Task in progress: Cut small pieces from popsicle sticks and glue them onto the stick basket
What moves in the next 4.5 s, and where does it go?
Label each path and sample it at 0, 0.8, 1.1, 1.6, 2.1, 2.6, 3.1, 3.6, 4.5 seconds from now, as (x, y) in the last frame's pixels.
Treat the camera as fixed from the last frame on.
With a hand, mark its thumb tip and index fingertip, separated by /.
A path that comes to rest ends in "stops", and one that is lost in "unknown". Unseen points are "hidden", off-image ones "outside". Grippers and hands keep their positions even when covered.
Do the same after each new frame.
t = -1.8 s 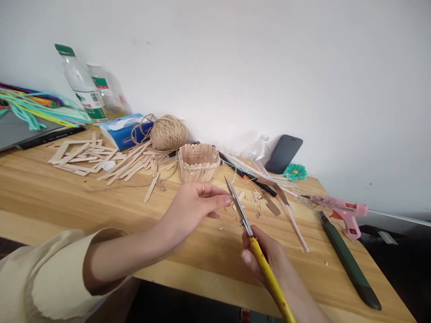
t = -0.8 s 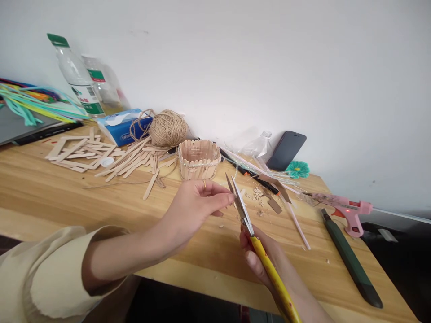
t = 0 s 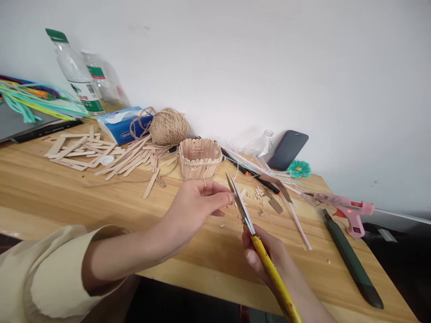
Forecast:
scissors with red and yellow handles: (255, 240) (258, 242) (260, 242) (260, 230) (255, 205) (254, 197) (253, 198) (253, 199) (255, 203)
small popsicle stick piece: (235, 196) (236, 197) (237, 196) (239, 189) (237, 168) (235, 164) (233, 161) (232, 161) (234, 165)
left hand: (237, 195)/(236, 197) (238, 198)/(235, 198) (239, 197)/(236, 199) (240, 189)/(239, 190) (239, 169)/(237, 171) (237, 164)/(235, 167) (234, 160)/(233, 164) (235, 160)/(232, 163) (235, 167)/(234, 166)
right hand: (241, 247)/(246, 252) (240, 248)/(252, 259) (249, 252)/(250, 256) (253, 238)/(249, 248) (245, 208)/(244, 224) (248, 199)/(246, 214) (245, 199)/(250, 218) (244, 200)/(254, 218) (247, 206)/(254, 220)

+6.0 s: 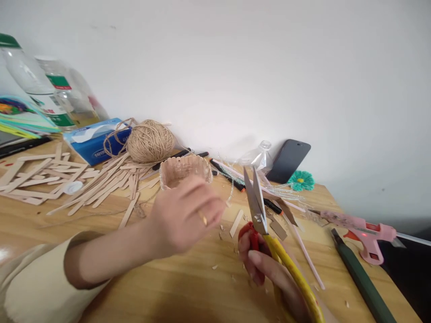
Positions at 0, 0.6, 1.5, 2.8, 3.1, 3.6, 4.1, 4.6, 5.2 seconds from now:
scissors with red and yellow handles: (264, 235) (279, 246) (273, 244) (271, 236) (264, 235) stops
small popsicle stick piece: hidden (241, 247) (238, 250) (208, 260) (209, 261) stops
left hand: (217, 212)/(226, 218) (222, 249)/(249, 256) (238, 248)/(235, 249) (202, 256)/(203, 259) (205, 258)/(209, 259) (207, 255)/(208, 261) (205, 257)/(204, 266) stops
right hand: (247, 250)/(248, 261) (239, 254)/(250, 253) (238, 254)/(249, 254) (272, 256)/(291, 261) (270, 250)/(280, 247) (223, 264)/(216, 271) (220, 264)/(213, 271) stops

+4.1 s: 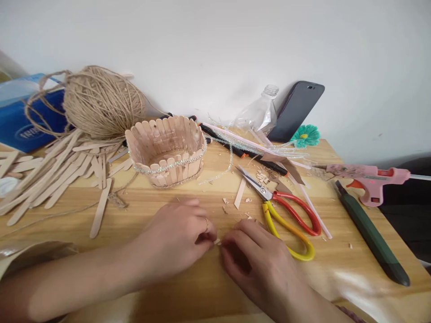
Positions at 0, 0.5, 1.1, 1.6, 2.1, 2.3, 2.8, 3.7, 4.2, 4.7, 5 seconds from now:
left hand: (211, 237)/(211, 244) (212, 237)/(211, 244) (215, 236)/(211, 243) (212, 237)/(210, 245) (211, 235)/(211, 242) (213, 235)/(210, 241) (211, 235)/(211, 240) (216, 230)/(211, 236) (211, 235)/(211, 239) (212, 236)/(210, 240) (213, 236)/(209, 242)
right hand: (230, 241)/(223, 250) (230, 243)/(225, 252) (227, 243)/(222, 250) (228, 243)/(222, 249) (226, 243)/(221, 248) (226, 242)/(222, 248) (233, 234)/(227, 242) (224, 237)/(223, 247) (230, 234)/(226, 241) (229, 236)/(226, 241) (227, 235)/(220, 245)

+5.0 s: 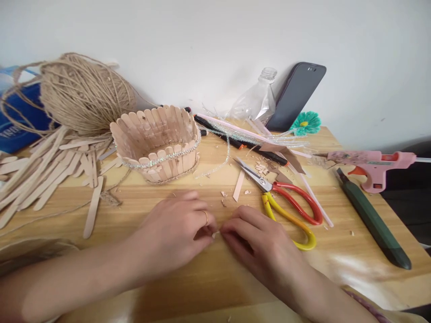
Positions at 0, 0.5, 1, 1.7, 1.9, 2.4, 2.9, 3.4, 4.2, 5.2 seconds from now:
right hand: (226, 229)/(220, 238) (230, 230)/(225, 241) (230, 232)/(230, 243) (230, 233)/(227, 242) (227, 235)/(225, 244) (229, 235)/(225, 244) (226, 236)/(222, 247) (227, 236)/(225, 247) (227, 237)/(224, 247) (227, 239)/(225, 242)

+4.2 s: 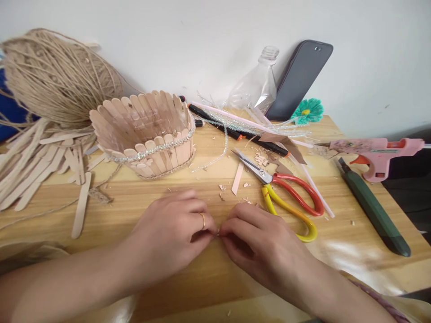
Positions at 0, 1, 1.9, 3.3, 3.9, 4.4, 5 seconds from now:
small popsicle stick piece: (218, 233) (218, 231) (229, 236) (236, 277) (238, 272) (232, 252) (223, 254)
small popsicle stick piece: hidden hidden (234, 245) hidden hidden (241, 272) (231, 268)
left hand: (212, 225)/(212, 237) (210, 225)/(211, 233) (219, 236)/(232, 237) (218, 265)/(233, 287) (219, 265)/(230, 283) (226, 255)/(224, 262) (226, 254)/(220, 263)
right hand: (226, 231)/(223, 241) (226, 234)/(223, 237) (242, 226)/(239, 248) (256, 254)/(247, 291) (254, 264)/(243, 288) (238, 240)/(239, 267) (231, 241)/(236, 271)

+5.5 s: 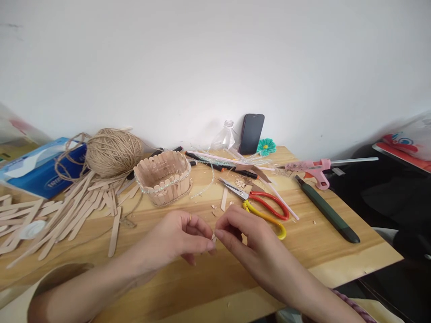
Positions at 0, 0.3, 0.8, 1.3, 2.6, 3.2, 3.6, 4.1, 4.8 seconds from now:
scissors with red and yellow handles: (249, 199) (249, 199) (249, 199) (249, 200) (266, 257) (254, 245) (252, 246) (247, 243) (251, 246)
small popsicle stick piece: (213, 239) (211, 241) (206, 225) (205, 216) (218, 193) (217, 193) stops
left hand: (219, 244)/(212, 241) (216, 247)/(208, 245) (210, 229)/(207, 225) (208, 216)/(203, 216) (221, 191)/(218, 193) (219, 189)/(216, 194) (220, 192)/(217, 198) (217, 191)/(215, 197) (219, 194)/(215, 197)
right hand: (218, 229)/(220, 243) (220, 226)/(222, 239) (221, 231)/(220, 239) (259, 209)/(256, 200) (270, 279)/(253, 267) (246, 263)/(241, 249) (239, 265)/(244, 255) (232, 260)/(237, 250) (233, 259)/(249, 255)

